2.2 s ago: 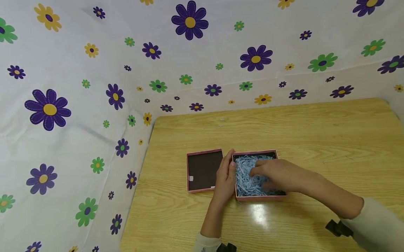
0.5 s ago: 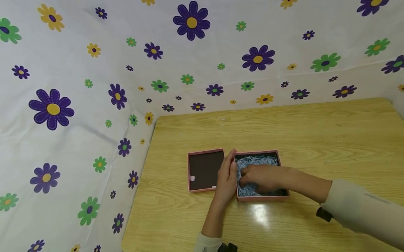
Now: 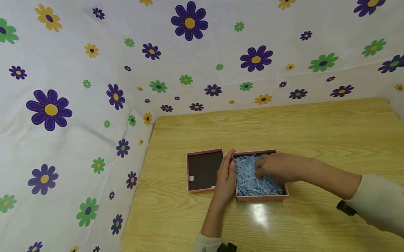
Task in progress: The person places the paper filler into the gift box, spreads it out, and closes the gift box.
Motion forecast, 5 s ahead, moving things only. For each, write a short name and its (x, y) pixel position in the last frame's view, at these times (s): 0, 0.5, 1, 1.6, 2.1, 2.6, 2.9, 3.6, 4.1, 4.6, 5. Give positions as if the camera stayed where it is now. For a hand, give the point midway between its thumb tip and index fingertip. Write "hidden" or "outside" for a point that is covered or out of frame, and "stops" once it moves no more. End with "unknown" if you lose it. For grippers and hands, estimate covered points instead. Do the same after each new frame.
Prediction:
pink gift box base: (260, 176) (260, 177) (260, 177) (260, 177) (258, 175) (271, 167) (290, 156) (310, 147) stops
blue shredded paper filler: (257, 177) (257, 178) (257, 179) (309, 144) stops
left hand: (234, 154) (234, 154) (234, 154) (230, 155) (235, 161) (245, 151) (263, 139) (281, 130) (226, 136) (185, 158) (190, 160)
right hand: (264, 181) (262, 183) (248, 178) (258, 161) (275, 159) (289, 151) (313, 139) (334, 129) (342, 124) (250, 150) (226, 167)

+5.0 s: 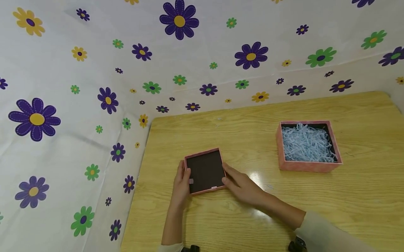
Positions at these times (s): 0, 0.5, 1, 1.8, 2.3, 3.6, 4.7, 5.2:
pink gift box lid with ribbon: (205, 172) (222, 169) (254, 152) (305, 141) (318, 131) (331, 142) (317, 137) (314, 139)
left hand: (187, 163) (201, 159) (229, 146) (281, 131) (296, 124) (296, 124) (295, 122) (291, 124)
right hand: (224, 169) (242, 165) (276, 151) (326, 131) (343, 123) unknown

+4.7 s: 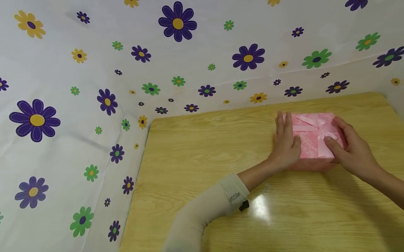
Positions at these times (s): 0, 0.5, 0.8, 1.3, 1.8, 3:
pink gift box base: (308, 162) (308, 162) (308, 162) (308, 162) (308, 165) (282, 167)
pink gift box lid with ribbon: (314, 137) (311, 138) (311, 139) (308, 139) (309, 139) (282, 143)
left hand: (292, 123) (288, 124) (286, 124) (285, 125) (287, 127) (264, 133)
right hand: (328, 127) (328, 129) (328, 130) (326, 130) (324, 132) (298, 136)

